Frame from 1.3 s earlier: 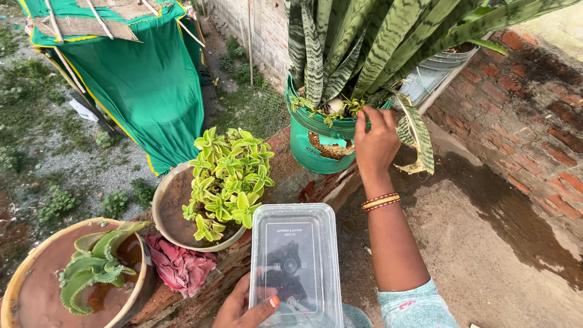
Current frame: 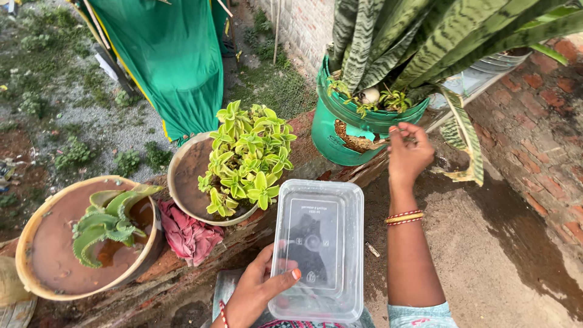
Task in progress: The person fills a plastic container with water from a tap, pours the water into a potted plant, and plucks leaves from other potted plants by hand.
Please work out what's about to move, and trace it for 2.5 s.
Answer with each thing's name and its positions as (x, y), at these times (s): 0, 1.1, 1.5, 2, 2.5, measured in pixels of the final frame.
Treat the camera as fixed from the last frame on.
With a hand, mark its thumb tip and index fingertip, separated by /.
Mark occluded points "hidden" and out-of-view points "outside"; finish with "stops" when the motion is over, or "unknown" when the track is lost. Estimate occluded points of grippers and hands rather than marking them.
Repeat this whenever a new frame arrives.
right hand: (391, 128)/(396, 125) (411, 109)/(407, 108) (400, 116)/(404, 116) (400, 112)/(402, 112) (394, 133)/(391, 133)

